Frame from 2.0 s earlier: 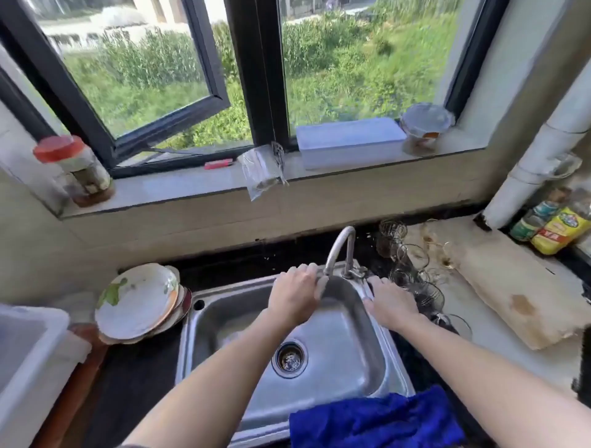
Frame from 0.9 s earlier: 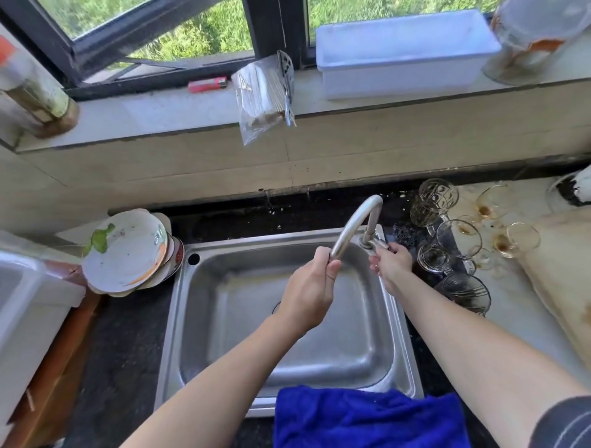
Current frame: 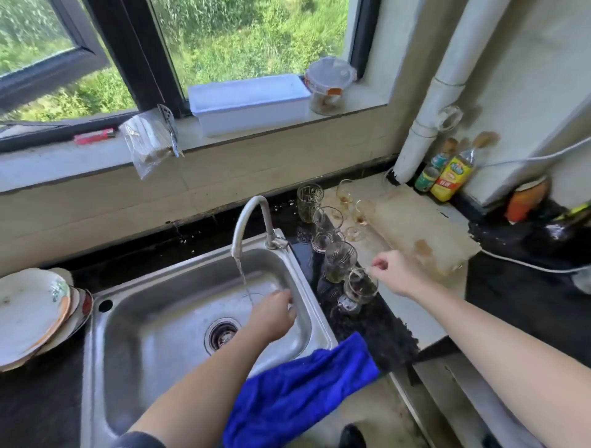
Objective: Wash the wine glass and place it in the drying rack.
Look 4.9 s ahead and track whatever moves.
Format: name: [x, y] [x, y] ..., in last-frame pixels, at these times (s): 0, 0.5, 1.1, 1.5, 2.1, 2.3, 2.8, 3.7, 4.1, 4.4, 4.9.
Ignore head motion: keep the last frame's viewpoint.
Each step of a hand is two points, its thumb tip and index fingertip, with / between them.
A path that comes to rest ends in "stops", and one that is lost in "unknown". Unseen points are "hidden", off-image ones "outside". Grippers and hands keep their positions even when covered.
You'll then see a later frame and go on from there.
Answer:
clear stemmed wine glass: [357, 289] [352, 296] [230, 301] [219, 288] [220, 282] [220, 277] [219, 277] [219, 278] [220, 277] [195, 263] [218, 269]
left hand: [293, 301]/[291, 298] [292, 332]/[285, 323] [236, 334]/[231, 324] [230, 323]/[226, 322] [219, 324]/[215, 307] [217, 318]/[220, 308] [220, 310]/[219, 304] [223, 309]/[228, 309] [195, 298]/[187, 290] [189, 271]/[187, 258] [226, 300]/[229, 297]
right hand: [363, 268]/[370, 271] [352, 265]/[355, 281] [262, 292]/[260, 298] [246, 279]/[248, 277] [247, 280]/[246, 281] [243, 270]/[239, 269] [236, 270]/[241, 277] [233, 273]/[238, 271] [248, 271]/[241, 270] [234, 265]/[231, 277] [231, 283]/[234, 283]

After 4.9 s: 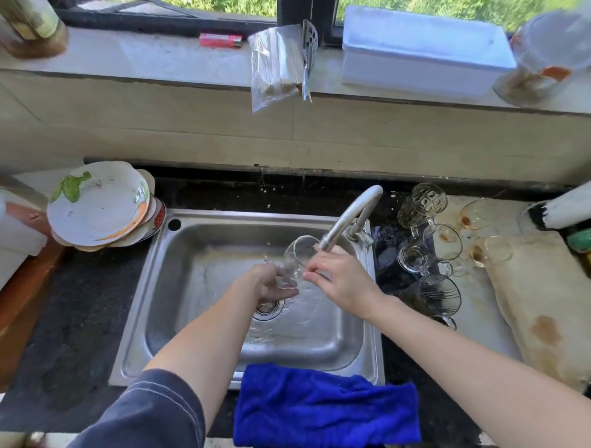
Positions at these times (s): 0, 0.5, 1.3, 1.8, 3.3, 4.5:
clear stemmed wine glass: [299, 259] [299, 251] [298, 242] [292, 269] stops
left hand: [286, 278]/[290, 277] [282, 244]/[286, 242] [280, 236]/[282, 242] [276, 254]/[271, 261] [269, 263]/[271, 269] [275, 263]/[270, 269]
right hand: [304, 275]/[307, 274] [305, 269]/[295, 255] [290, 261]/[289, 265] [313, 283]/[301, 277] [294, 291]/[296, 287] [303, 250]/[299, 260]

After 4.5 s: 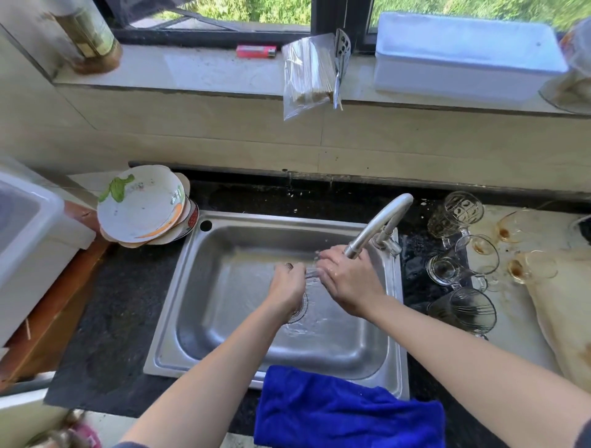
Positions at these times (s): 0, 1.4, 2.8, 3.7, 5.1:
clear stemmed wine glass: [319, 272] [332, 255] [333, 275] [371, 276] [378, 292]
left hand: [301, 268]/[296, 274] [298, 266]/[289, 263] [288, 257]/[286, 262] [346, 260]/[337, 256] [353, 253]/[358, 249]
right hand: [329, 257]/[324, 267] [361, 237]/[332, 246] [344, 255]/[347, 271] [365, 294]/[374, 255] [389, 279]/[376, 295]

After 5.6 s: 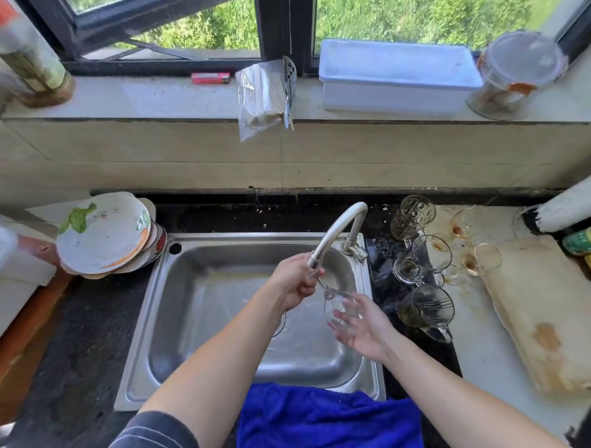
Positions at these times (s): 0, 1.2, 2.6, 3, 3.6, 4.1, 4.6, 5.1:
clear stemmed wine glass: [338, 305] [300, 271] hidden hidden hidden hidden hidden hidden
left hand: [317, 267]/[322, 261] [267, 284]/[269, 288] outside unknown
right hand: [346, 294]/[338, 302] [292, 270]/[294, 286] unknown

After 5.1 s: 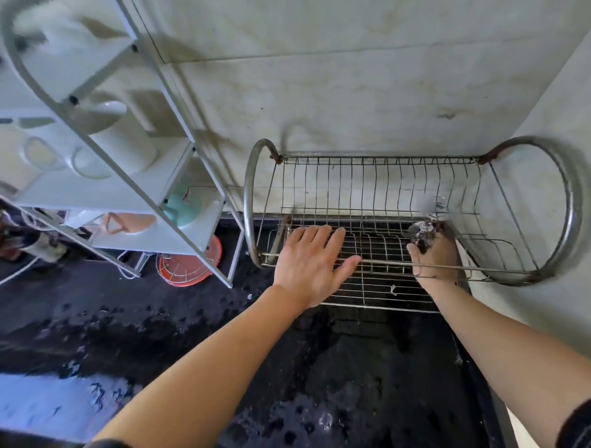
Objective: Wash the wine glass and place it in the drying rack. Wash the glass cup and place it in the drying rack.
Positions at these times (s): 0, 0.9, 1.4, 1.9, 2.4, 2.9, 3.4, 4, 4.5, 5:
left hand: [354, 253]/[335, 234] outside outside outside outside outside outside outside outside outside
right hand: [405, 243]/[427, 240] [0, 368]/[20, 350] outside outside outside outside outside outside outside outside

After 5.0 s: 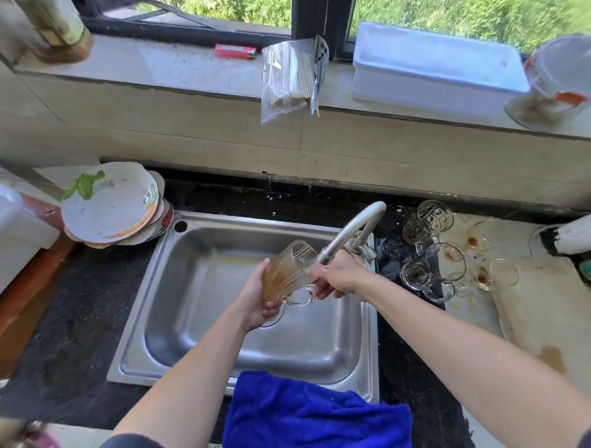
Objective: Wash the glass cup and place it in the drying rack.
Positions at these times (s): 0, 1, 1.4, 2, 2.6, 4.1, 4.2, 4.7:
ribbed glass mug with handle: [289, 271] [289, 275] [296, 270] [297, 258] [303, 271] [295, 265] [294, 260] [282, 259]
left hand: [271, 261]/[284, 281] [273, 259]/[284, 280] [284, 260]/[299, 271] [280, 225]/[278, 221] [293, 243]/[301, 260] [286, 234]/[292, 252] [283, 231]/[293, 244] [273, 235]/[275, 244]
right hand: [308, 272]/[315, 280] [304, 265]/[310, 273] [315, 264]/[317, 273] [314, 264]/[311, 259] [321, 253]/[315, 251] [304, 280]/[305, 275] [288, 277]/[298, 272] [315, 282]/[297, 278]

